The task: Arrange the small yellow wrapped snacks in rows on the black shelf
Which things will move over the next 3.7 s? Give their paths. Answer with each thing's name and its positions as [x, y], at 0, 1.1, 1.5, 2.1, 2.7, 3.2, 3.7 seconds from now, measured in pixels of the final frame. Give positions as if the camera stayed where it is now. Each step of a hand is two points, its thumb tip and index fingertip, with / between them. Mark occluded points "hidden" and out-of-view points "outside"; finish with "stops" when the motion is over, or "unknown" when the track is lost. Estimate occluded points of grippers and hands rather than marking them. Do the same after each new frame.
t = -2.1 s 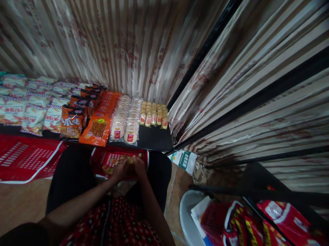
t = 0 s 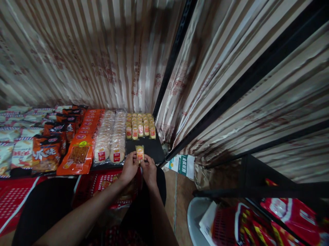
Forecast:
small yellow wrapped snack with red label: [140, 153] [147, 142] [148, 137] [147, 134] stops
left hand: [137, 159]/[138, 153] [144, 149]/[145, 144] [146, 144]/[145, 138] [146, 140]/[144, 135] stops
right hand: [143, 160]/[143, 155] [148, 148]/[149, 143] [149, 143]/[150, 138] [150, 141]/[150, 136] [150, 141]/[150, 135] [153, 141]/[153, 135] [152, 142]/[154, 134]

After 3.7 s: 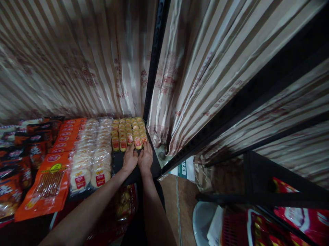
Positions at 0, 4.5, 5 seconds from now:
left hand: [135, 151]/[135, 142] [103, 215]/[108, 207] [104, 214]/[110, 203]

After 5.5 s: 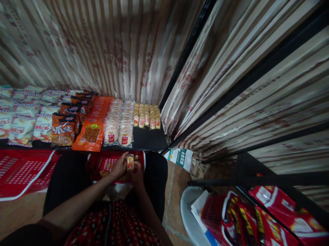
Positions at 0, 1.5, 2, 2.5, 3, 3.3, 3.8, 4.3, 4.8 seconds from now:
small yellow wrapped snack with red label: [130, 163] [145, 145] [146, 141] [148, 134] [149, 129] [149, 126] [148, 124] stops
left hand: [126, 161]/[128, 153] [139, 148]/[142, 143] [142, 145]/[144, 139] [145, 139]/[146, 134] [147, 133]/[147, 128] [147, 131]/[147, 125] stops
right hand: [129, 170]/[132, 163] [145, 153]/[146, 146] [146, 147]/[147, 143] [148, 141]/[150, 136] [149, 135]/[151, 129] [149, 132]/[152, 126] [149, 131]/[151, 126] stops

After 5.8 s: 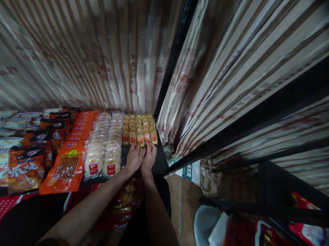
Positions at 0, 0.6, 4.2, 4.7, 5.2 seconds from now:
left hand: [141, 149]/[141, 143] [140, 151]/[140, 145] [115, 197]/[118, 194] [115, 196]/[117, 193] [117, 203]/[120, 198]
right hand: [145, 150]/[145, 142] [146, 150]/[145, 143] [116, 192]/[113, 188] unknown

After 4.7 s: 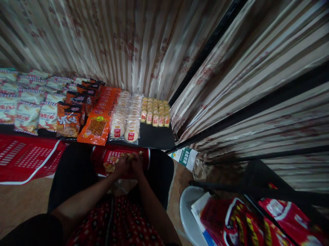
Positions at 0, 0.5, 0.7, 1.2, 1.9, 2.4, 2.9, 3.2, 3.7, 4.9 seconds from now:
small yellow wrapped snack with red label: hidden [133, 160] [135, 159] [138, 161] [141, 157] [145, 151] [148, 144] [150, 140] [152, 133] hidden
left hand: [129, 159]/[130, 158] [132, 163]/[133, 161] [132, 163]/[135, 162] [137, 161]/[137, 162] [140, 157]/[141, 155] [145, 152]/[144, 150] [146, 146]/[145, 144] [146, 143]/[148, 141] [149, 138]/[150, 135] unknown

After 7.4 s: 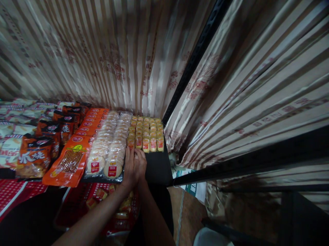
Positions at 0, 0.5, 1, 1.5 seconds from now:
left hand: [135, 158]/[134, 149] [135, 158]/[134, 149] [136, 159]/[135, 149] [140, 167]/[139, 157]
right hand: [136, 156]/[133, 151] [136, 155]/[132, 151] [137, 156]/[133, 151] [140, 163]/[135, 158]

